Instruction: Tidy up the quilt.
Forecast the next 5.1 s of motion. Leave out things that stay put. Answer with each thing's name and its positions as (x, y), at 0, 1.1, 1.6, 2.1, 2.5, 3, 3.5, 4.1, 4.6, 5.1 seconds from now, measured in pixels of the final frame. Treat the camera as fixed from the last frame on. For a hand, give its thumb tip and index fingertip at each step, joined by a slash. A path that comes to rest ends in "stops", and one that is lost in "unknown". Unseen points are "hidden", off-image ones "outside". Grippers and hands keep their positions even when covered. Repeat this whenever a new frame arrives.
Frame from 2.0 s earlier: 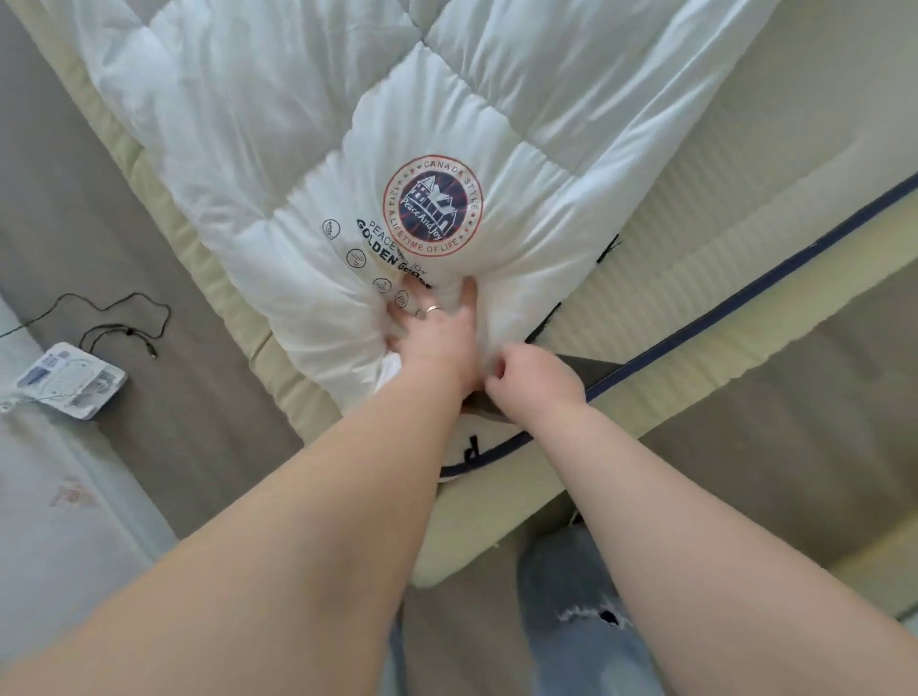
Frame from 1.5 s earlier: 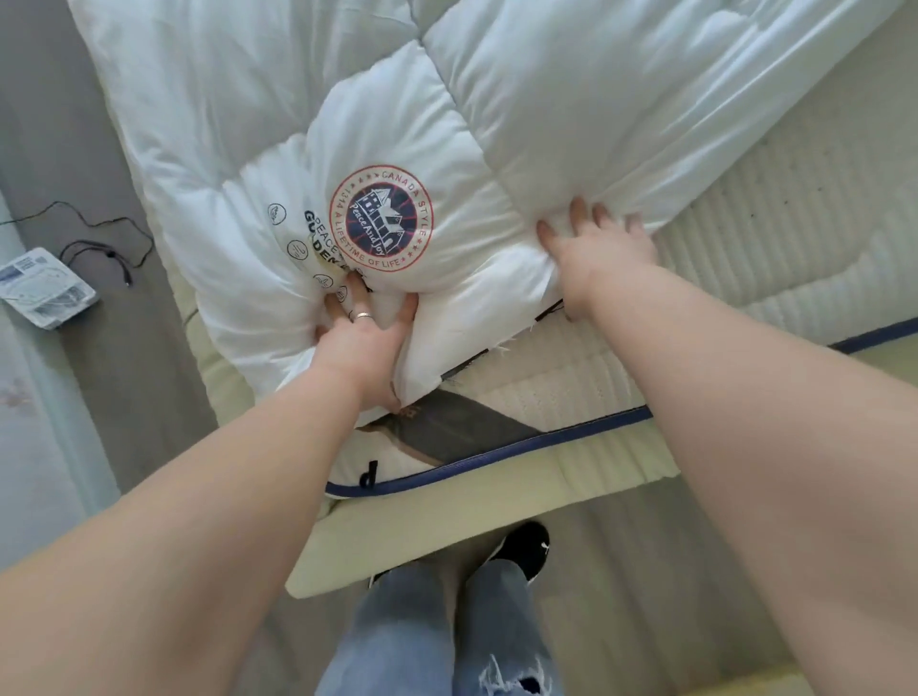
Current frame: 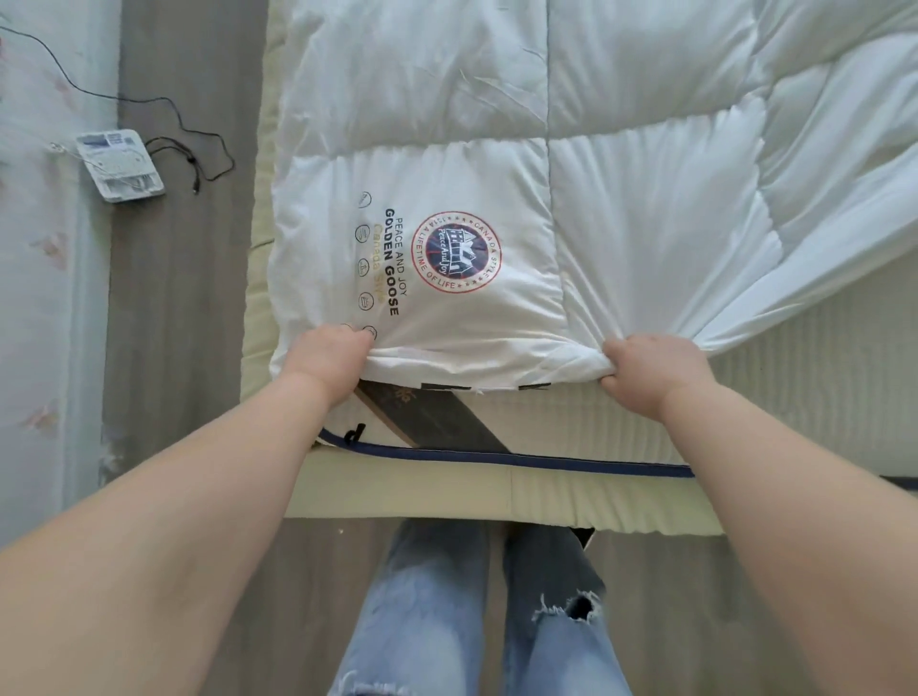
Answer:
white quilt: (559, 158) (615, 173) (729, 148) (765, 134) (802, 173) (782, 184) (770, 230) (826, 215) outside outside
left hand: (344, 351)/(361, 345) (541, 411)/(537, 418) (787, 338)/(787, 303) (826, 331)/(813, 333) (796, 402)/(785, 381) (778, 446)/(775, 427) (787, 452)/(758, 411) (823, 443)/(826, 432) outside outside
right hand: (605, 366)/(612, 365) (621, 391)/(610, 382) outside/(908, 295) outside outside outside/(881, 436) (873, 446)/(841, 418) (892, 452)/(856, 433) outside outside

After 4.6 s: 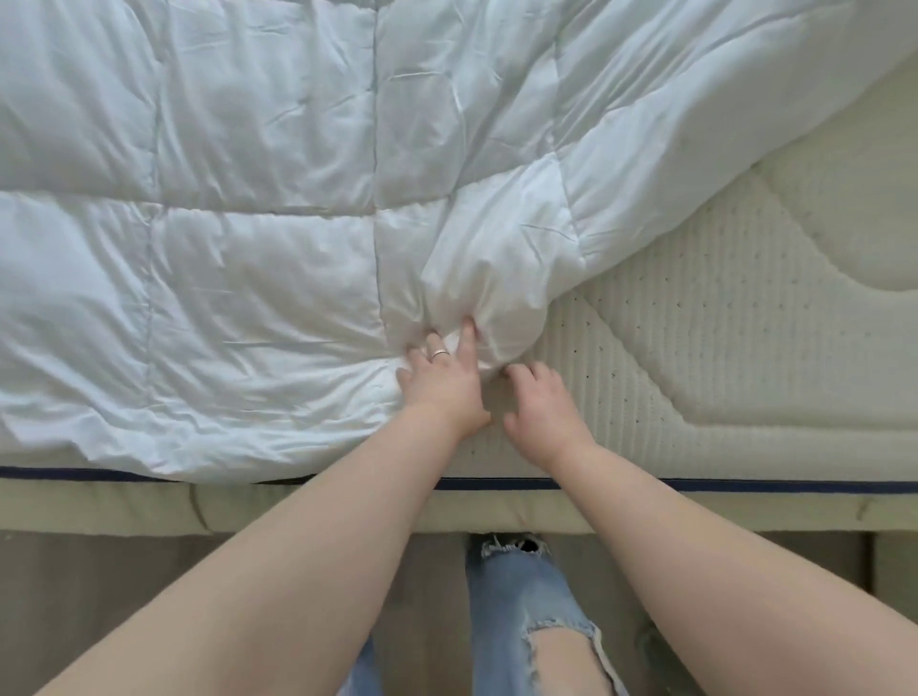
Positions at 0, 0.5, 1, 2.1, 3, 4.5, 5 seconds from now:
white quilt: (359, 187) (384, 143) (380, 173) (456, 199) (771, 142) outside outside
left hand: (479, 411)/(464, 320) (415, 345)/(445, 330) (425, 421)/(454, 373) (461, 455)/(487, 432) (765, 413)/(778, 408) (885, 439)/outside outside/(905, 424)
right hand: (512, 410)/(503, 377) (540, 308)/(535, 284) (603, 391)/(595, 365) (725, 269)/(683, 261) outside/(894, 322) outside outside

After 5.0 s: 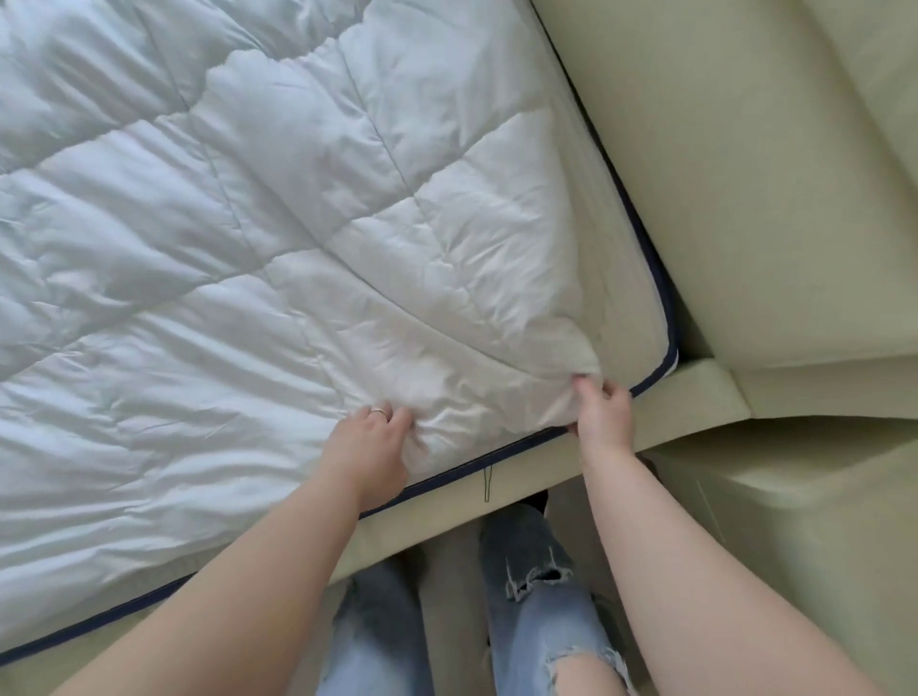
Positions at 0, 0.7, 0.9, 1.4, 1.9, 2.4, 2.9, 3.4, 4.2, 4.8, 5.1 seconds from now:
white quilt: (244, 258) (312, 236) (362, 204) (314, 213) (216, 133) (190, 106) outside outside outside (305, 10) (361, 58)
left hand: (391, 459)/(405, 425) (433, 413)/(452, 402) (426, 417)/(469, 404) (427, 450)/(457, 441) (433, 300)/(403, 252) (452, 325)/(447, 289) (409, 166)/(403, 60) (382, 150)/(406, 71) (356, 91)/outside (435, 115)/(442, 77) (495, 217)/(481, 175)
right hand: (569, 375)/(580, 381) (578, 275)/(580, 258) (695, 308)/(714, 324) (621, 346)/(641, 340) (536, 215)/(536, 164) (555, 214)/(555, 170) (495, 6)/outside outside (475, 25)/outside (507, 91)/(523, 51) (554, 188)/(571, 140)

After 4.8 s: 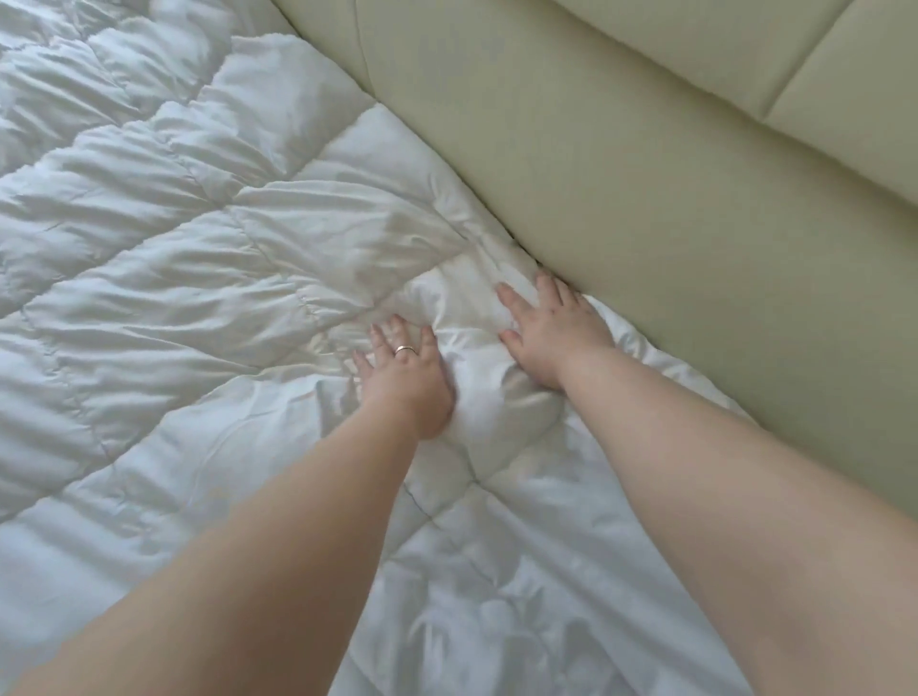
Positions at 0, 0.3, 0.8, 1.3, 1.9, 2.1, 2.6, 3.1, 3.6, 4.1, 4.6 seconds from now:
white quilt: (244, 316) (329, 377) (413, 540) outside outside outside outside outside outside outside outside
left hand: (425, 372)/(419, 323) (544, 484)/(503, 426) outside/(703, 628) outside outside outside outside outside outside outside unknown
right hand: (503, 324)/(505, 277) (612, 436)/(607, 369) (895, 588)/(811, 506) outside outside outside outside outside outside outside outside

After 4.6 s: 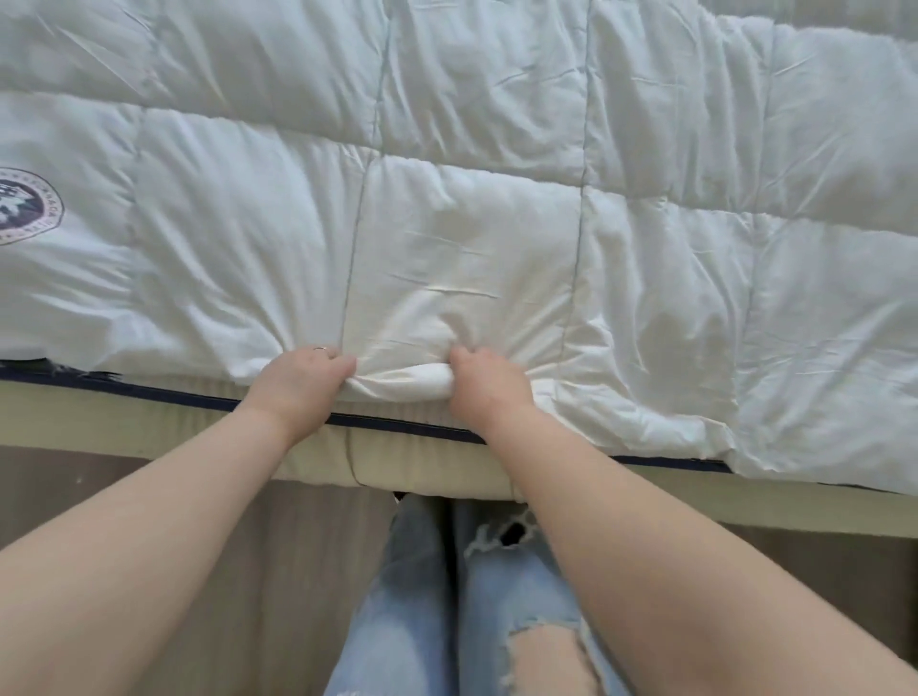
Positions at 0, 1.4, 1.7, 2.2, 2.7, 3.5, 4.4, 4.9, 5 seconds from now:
white quilt: (473, 208) (196, 169) (160, 163) (174, 149) (45, 123) (114, 145) (652, 25) stops
left hand: (304, 388)/(329, 383) outside/(2, 289) outside/(14, 271) outside outside outside outside unknown
right hand: (468, 389)/(455, 369) (131, 369)/(126, 323) (99, 317)/(110, 311) (65, 363)/(94, 332) outside outside outside outside outside

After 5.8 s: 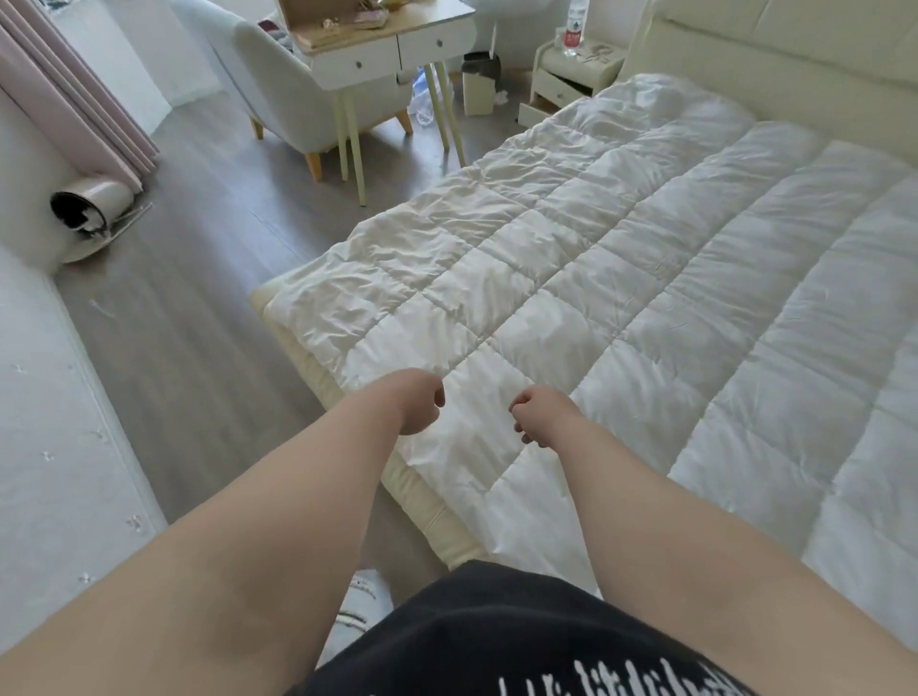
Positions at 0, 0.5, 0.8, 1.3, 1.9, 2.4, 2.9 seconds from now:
white quilt: (674, 309) (674, 309) (674, 309) (674, 309) (674, 309) (378, 243) (374, 261)
left hand: (428, 401)/(441, 398) (300, 280)/(312, 284) (266, 249)/(279, 251) (263, 245)/(275, 248) (258, 276)/(271, 280) (274, 276)/(278, 279) (272, 278)/(284, 272)
right hand: (528, 411)/(515, 419) (384, 303)/(371, 306) (342, 260)/(335, 265) (328, 249)/(320, 254) (279, 275)/(293, 277) (294, 292)/(311, 279) (283, 305)/(290, 311)

